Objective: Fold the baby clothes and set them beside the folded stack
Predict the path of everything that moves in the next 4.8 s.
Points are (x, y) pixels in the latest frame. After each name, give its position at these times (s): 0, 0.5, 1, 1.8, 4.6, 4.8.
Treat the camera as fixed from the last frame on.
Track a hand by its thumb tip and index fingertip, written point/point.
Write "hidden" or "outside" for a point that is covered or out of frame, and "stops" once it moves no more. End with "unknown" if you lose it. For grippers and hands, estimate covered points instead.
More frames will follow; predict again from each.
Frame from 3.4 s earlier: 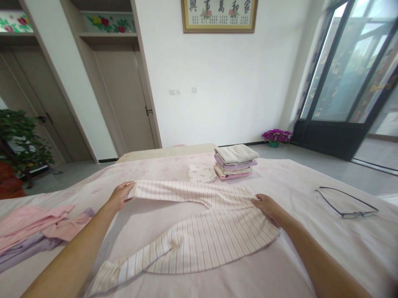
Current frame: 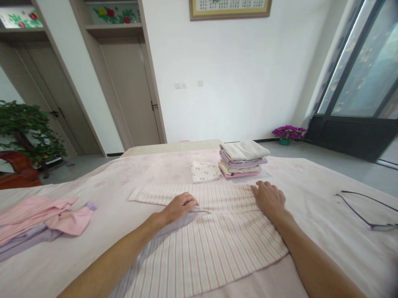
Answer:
cream striped baby pants: (215, 228) (211, 225) (210, 227) (206, 235) (210, 230) (200, 237)
left hand: (196, 203)/(198, 206) (176, 197)/(177, 188) (169, 195)/(170, 187) (194, 282)/(200, 247) (135, 182)/(133, 184) (107, 202)/(107, 199)
right hand: (254, 186)/(257, 186) (234, 202)/(232, 191) (230, 201)/(227, 190) (217, 232)/(214, 210) (263, 205)/(264, 206) (266, 206)/(266, 206)

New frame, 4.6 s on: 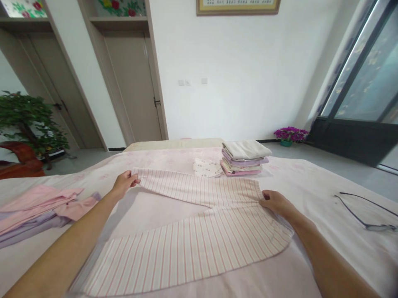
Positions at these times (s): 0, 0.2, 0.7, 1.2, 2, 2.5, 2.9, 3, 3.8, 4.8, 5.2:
cream striped baby pants: (211, 223) (202, 229) (196, 242) (194, 241) (197, 209) (197, 211) (198, 211) (197, 211) (198, 213) (197, 213) (201, 211)
left hand: (140, 176)/(138, 177) (115, 193)/(115, 191) (86, 258)/(79, 264) (83, 254)/(85, 257) (127, 205)/(123, 200) (172, 227)/(175, 229) (168, 223)/(171, 226) (166, 224)/(169, 227) (169, 233)/(170, 235) (164, 220)/(164, 227) unknown
right hand: (263, 202)/(264, 203) (266, 203)/(266, 203) (269, 206)/(271, 204) (263, 204)/(259, 202) (263, 191)/(267, 188) (253, 220)/(247, 220) (253, 215)/(245, 216) (255, 216)/(246, 216) (274, 222)/(263, 219) (249, 223)/(245, 226) (251, 221)/(247, 224)

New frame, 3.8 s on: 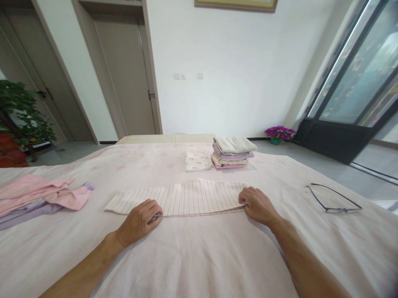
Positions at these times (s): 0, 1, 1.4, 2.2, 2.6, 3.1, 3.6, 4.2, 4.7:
cream striped baby pants: (187, 199) (186, 199) (189, 198) (191, 203) (190, 201) (175, 196) (191, 198) (184, 198) (185, 199)
left hand: (160, 216)/(160, 217) (155, 205)/(155, 211) unknown
right hand: (252, 206)/(243, 204) (231, 207)/(227, 209) (233, 206)/(229, 208) (238, 194)/(232, 194) (238, 193)/(232, 190) (229, 193)/(228, 183) (234, 193)/(234, 182) (235, 193)/(234, 183) (256, 188)/(257, 193)

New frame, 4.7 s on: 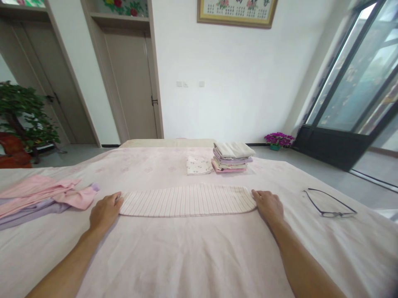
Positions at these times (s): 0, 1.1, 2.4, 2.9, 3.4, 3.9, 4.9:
cream striped baby pants: (187, 201) (186, 201) (191, 199) (190, 200) (195, 199) (205, 198) (215, 199)
left hand: (121, 198)/(120, 194) (124, 196)/(117, 203) (120, 200)/(116, 202) (126, 199)/(119, 200) (137, 191)/(134, 190) (168, 209)/(169, 192) (185, 209)/(196, 203)
right hand: (254, 191)/(255, 196) (245, 190)/(250, 190) (165, 212)/(161, 207) (158, 228)/(155, 208) (161, 205)/(160, 199) (178, 188)/(178, 188) (244, 192)/(241, 192)

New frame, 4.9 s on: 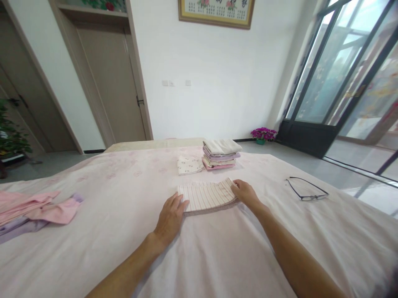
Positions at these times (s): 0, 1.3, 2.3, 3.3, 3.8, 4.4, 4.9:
cream striped baby pants: (207, 196) (207, 196) (193, 195) (184, 207) (195, 197) (202, 198) (203, 197)
left hand: (178, 209)/(189, 202) (198, 207)/(198, 194) (164, 189)/(161, 188) (169, 186)/(170, 186) (183, 186)/(184, 178) (202, 203)/(199, 191) unknown
right hand: (234, 186)/(231, 187) (219, 195)/(217, 185) unknown

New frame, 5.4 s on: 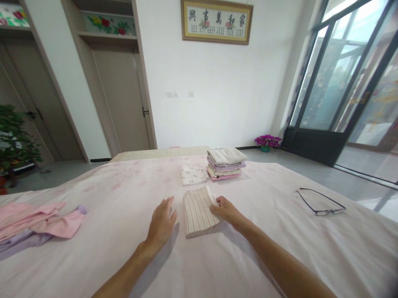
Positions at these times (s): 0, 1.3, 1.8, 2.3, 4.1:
cream striped baby pants: (200, 211) (193, 173) (192, 172) (191, 171) (186, 173)
pink baby garment: (34, 220) (34, 220) (34, 220) (34, 220) (86, 274)
left hand: (174, 211)/(174, 198) (155, 212)/(157, 204) (155, 212)/(157, 205) (155, 212)/(157, 204) (192, 266)/(202, 246)
right hand: (212, 208)/(213, 205) (197, 166)/(199, 166) (187, 172)/(188, 165) (184, 182)/(185, 175) (201, 206)/(198, 204)

